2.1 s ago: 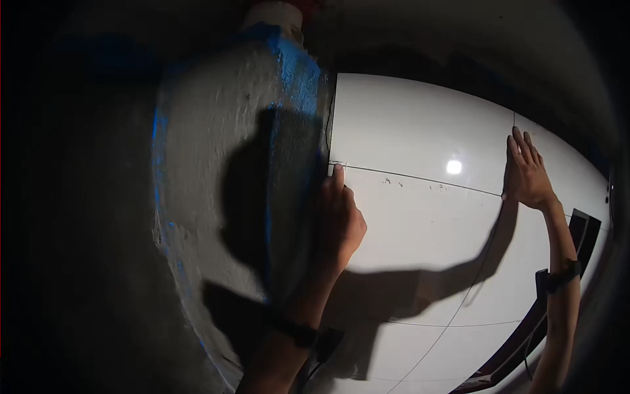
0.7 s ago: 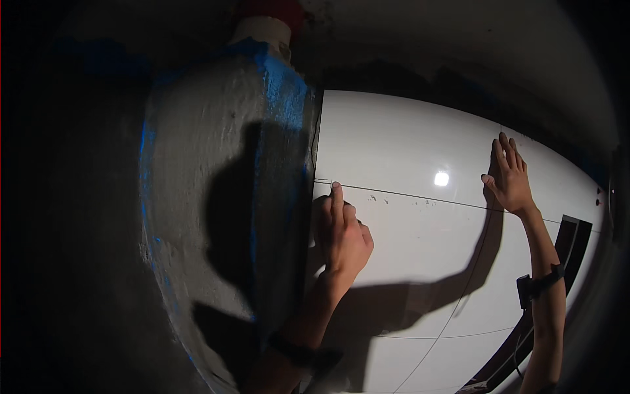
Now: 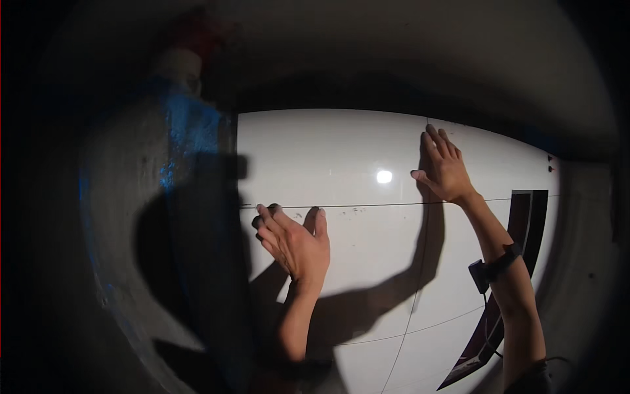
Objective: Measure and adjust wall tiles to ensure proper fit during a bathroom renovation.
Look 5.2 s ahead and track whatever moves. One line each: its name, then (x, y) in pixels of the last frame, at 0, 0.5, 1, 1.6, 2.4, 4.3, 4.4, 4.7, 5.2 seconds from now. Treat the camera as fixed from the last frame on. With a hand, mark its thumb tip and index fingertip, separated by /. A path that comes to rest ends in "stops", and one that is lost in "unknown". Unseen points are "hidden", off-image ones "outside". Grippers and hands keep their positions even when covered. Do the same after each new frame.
left hand: (317, 215)/(278, 209) (335, 206)/(279, 197) (340, 208)/(281, 197) (340, 208)/(288, 196) (333, 207)/(285, 193) (424, 159)/(425, 119) (423, 159)/(424, 119) (410, 191)/(420, 149) (385, 220)/(396, 194)
right hand: (417, 173)/(428, 134) (397, 141)/(421, 118) (362, 131)/(385, 96) (253, 85)/(260, 74) (267, 105)/(272, 113) (416, 200)/(434, 214) (417, 199)/(433, 213) (422, 198)/(432, 213) (426, 198)/(432, 213)

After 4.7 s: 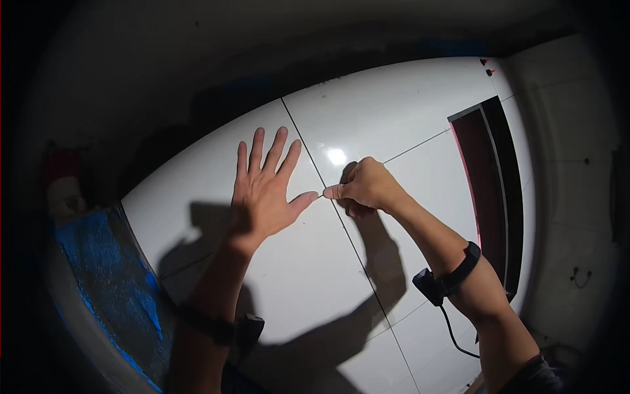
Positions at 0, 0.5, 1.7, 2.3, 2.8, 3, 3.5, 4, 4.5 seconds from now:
left hand: (309, 192)/(293, 141) (297, 236)/(293, 205) (258, 272)/(238, 246) (325, 355)/(315, 342) outside unknown
right hand: (327, 192)/(350, 201) (333, 189)/(350, 201) outside outside outside outside unknown

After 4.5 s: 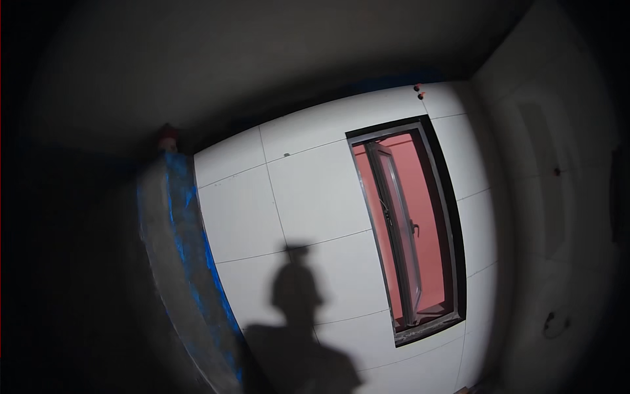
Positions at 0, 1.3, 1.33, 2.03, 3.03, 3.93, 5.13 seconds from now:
left hand: outside outside outside (219, 263)/(202, 263) (225, 266)/(211, 264) (247, 312)/(241, 316) outside
right hand: outside (423, 341)/(425, 340) (416, 314)/(418, 315) (346, 127)/(355, 128) (351, 123)/(356, 123) (470, 391)/(473, 387) (504, 376)/(504, 376)

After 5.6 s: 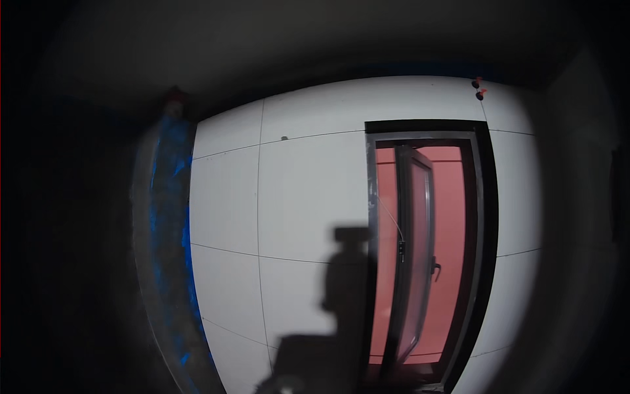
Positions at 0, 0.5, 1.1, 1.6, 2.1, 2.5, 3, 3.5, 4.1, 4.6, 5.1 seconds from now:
left hand: outside (164, 341)/(149, 329) (171, 304)/(157, 295) (172, 303)/(155, 295) unknown

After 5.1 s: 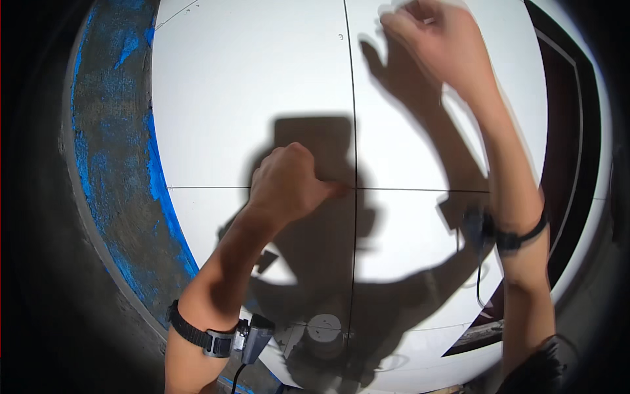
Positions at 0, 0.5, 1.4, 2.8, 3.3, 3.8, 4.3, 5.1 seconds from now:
left hand: (345, 197)/(308, 189) (328, 186)/(291, 205) (328, 170)/(297, 179) (336, 327)/(323, 328) (337, 330)/(336, 337) (338, 343)/(340, 349) (344, 347)/(346, 348) (340, 369)/(328, 374)
right hand: (373, 30)/(400, 20) (355, 189)/(386, 190) (460, 321)/(471, 321) (418, 355)/(421, 366) (346, 331)/(354, 337) (287, 340)/(298, 343) (344, 335)/(355, 342) (348, 329)/(364, 339)

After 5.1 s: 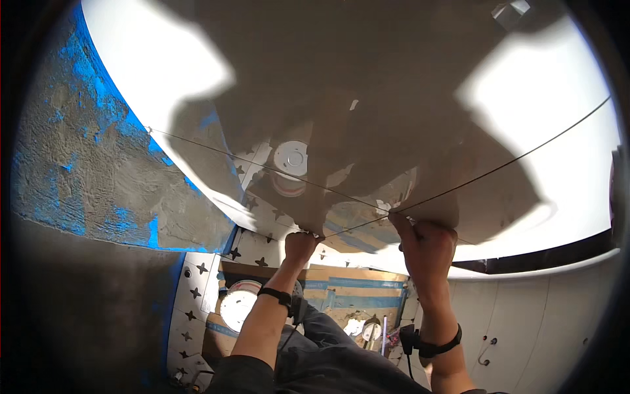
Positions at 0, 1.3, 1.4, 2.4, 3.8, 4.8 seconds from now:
white plastic bucket with red label: (242, 306) (242, 306) (242, 306) (242, 306) (242, 306) (237, 368)
left hand: (324, 240)/(308, 242) (384, 211)/(381, 231) (383, 212)/(381, 231) (371, 212)/(368, 231) (264, 328)/(260, 332) (266, 376)/(268, 373)
right hand: (393, 219)/(410, 242) (414, 227)/(412, 248) (413, 228)/(412, 248) (325, 197)/(332, 209) (330, 290)/(337, 285) (237, 349)/(233, 330)

